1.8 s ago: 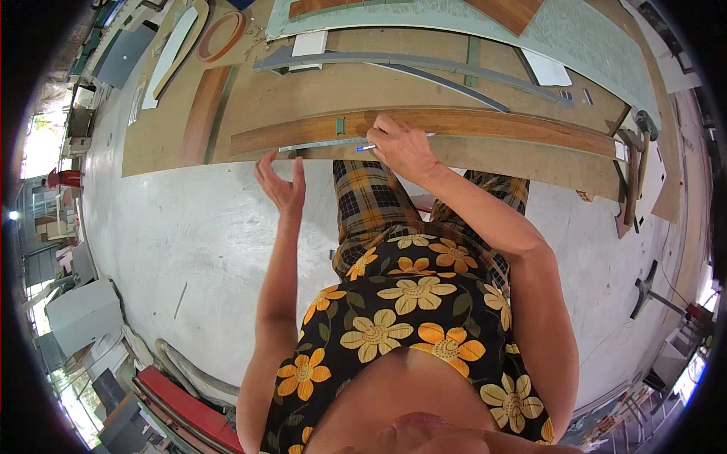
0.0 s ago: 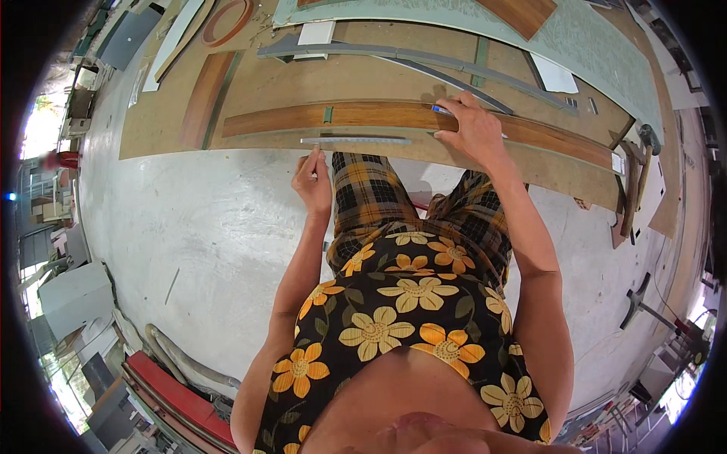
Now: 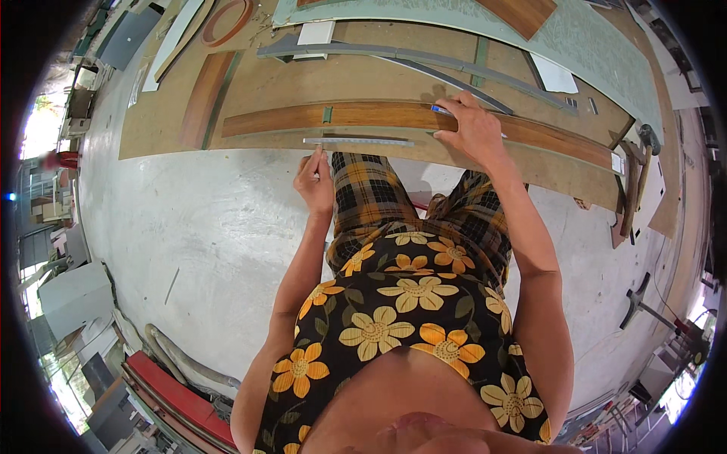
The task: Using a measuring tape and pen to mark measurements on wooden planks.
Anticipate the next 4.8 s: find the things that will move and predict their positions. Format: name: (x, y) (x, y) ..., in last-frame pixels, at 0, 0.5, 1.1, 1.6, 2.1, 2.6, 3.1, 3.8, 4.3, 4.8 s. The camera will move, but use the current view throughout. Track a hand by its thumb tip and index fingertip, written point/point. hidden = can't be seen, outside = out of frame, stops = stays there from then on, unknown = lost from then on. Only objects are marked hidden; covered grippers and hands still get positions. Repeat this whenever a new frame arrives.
blue and silver pen: (452, 115) (450, 114) (451, 115) (450, 115) (451, 116) (448, 116) (448, 117) (476, 152) (464, 156) (463, 156)
short steel ruler: (358, 141) (391, 140) (393, 137) (393, 134) (393, 135) (392, 135) (392, 136) (405, 135) stops
left hand: (321, 156)/(318, 146) (358, 156)/(354, 146) (362, 156)/(359, 144) (365, 153)/(361, 142) (365, 154)/(361, 141) (364, 154)/(360, 141) (362, 159)/(351, 140) (381, 137)/(377, 99) (379, 144)/(381, 127) (397, 136)/(422, 108)
right hand: (441, 135)/(440, 104) (440, 137)/(440, 106) (441, 138)/(439, 107) (440, 138)/(439, 105) (440, 138)/(439, 107) (440, 141)/(441, 106) (440, 142)/(441, 108) (467, 153)/(472, 140) (459, 157)/(459, 142) (456, 155)/(458, 144)

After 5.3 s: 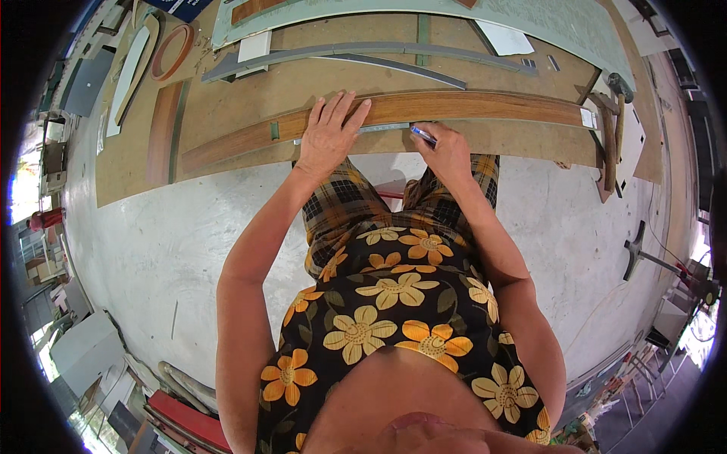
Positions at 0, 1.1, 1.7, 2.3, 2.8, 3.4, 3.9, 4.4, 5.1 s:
blue and silver pen: (426, 136) (484, 114) (451, 93) (435, 94) (430, 90) (433, 81) (431, 86) stops
right hand: (415, 137)/(418, 127) (458, 108)/(446, 110) (436, 90)/(435, 92) (416, 99)/(423, 102) (411, 95)/(418, 98) (416, 83)/(418, 85) (413, 90)/(417, 93) stops

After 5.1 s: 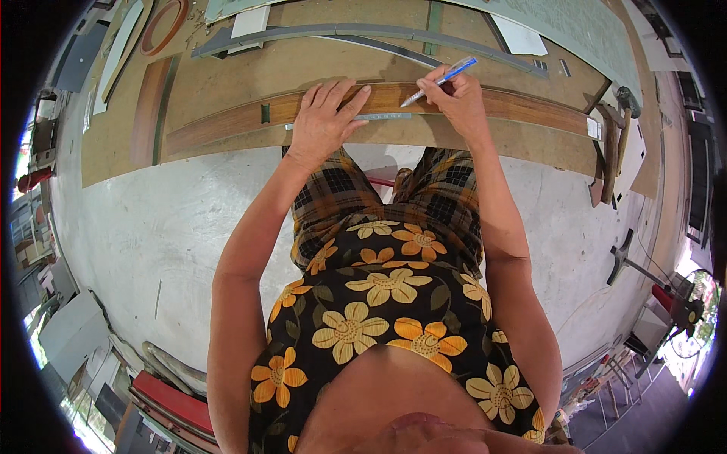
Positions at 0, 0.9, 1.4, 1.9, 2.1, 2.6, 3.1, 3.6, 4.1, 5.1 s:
blue and silver pen: (438, 82) (439, 83) (440, 82) (451, 90) (449, 96) (405, 118) (480, 93) (480, 93) (454, 92) (442, 80)
short steel ruler: (357, 117) (357, 117) (357, 117) (357, 117) (357, 117) (356, 122) (353, 123) (359, 122) (363, 118) (411, 124)
long wood-grain plank: (384, 98) (384, 98) (384, 98) (384, 98) (384, 98) (384, 98) (384, 98) (388, 94) (379, 93) (379, 83)
left hand: (358, 123)/(369, 88) (359, 123)/(368, 88) (358, 123)/(367, 89) (355, 124)/(368, 88) (356, 120)/(361, 92) (345, 125)/(345, 116) (348, 129)/(347, 120) (352, 129)/(352, 120) (355, 126)/(357, 117) (400, 131)/(404, 123)
right hand: (419, 85)/(423, 89) (419, 84)/(424, 88) (420, 85)/(424, 90) (429, 87)/(430, 98) (441, 105)/(431, 115) (389, 125)/(385, 136) (464, 113)/(479, 87) (471, 117)/(479, 84) (447, 118)/(457, 86) (442, 111)/(448, 77)

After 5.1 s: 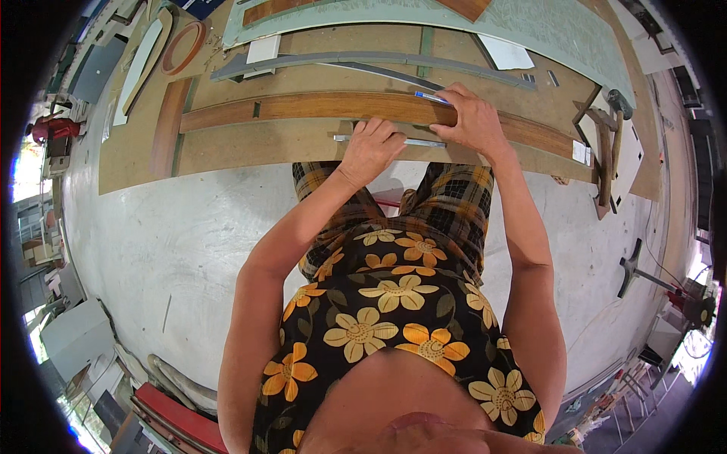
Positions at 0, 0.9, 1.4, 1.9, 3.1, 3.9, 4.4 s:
short steel ruler: (407, 141) (388, 138) (383, 129) (384, 123) (392, 119) (399, 129) (401, 129)
left hand: (398, 148)/(401, 140) (339, 138)/(336, 125) (350, 135)/(342, 127) (358, 128)/(348, 126) (365, 125)/(355, 121) (357, 131)/(344, 113) (370, 129)/(367, 80)

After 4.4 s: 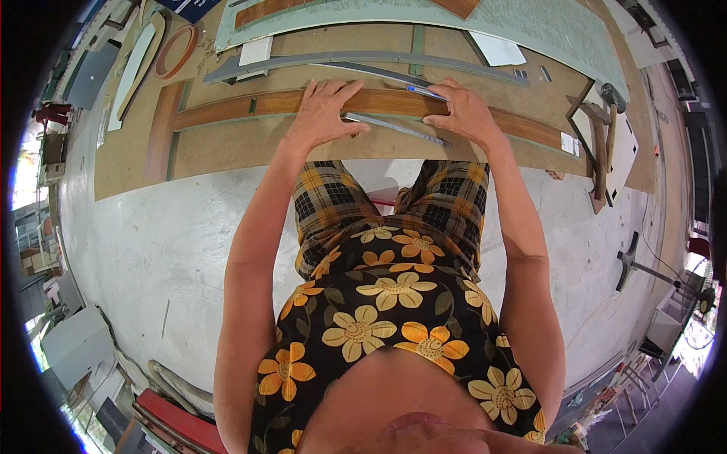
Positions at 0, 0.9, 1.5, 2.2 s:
blue and silver pen: (428, 93) (447, 133) (453, 118) (453, 117)
right hand: (429, 119)/(431, 88) (444, 138)/(448, 127) (448, 124)/(454, 117) (448, 120)/(456, 114)

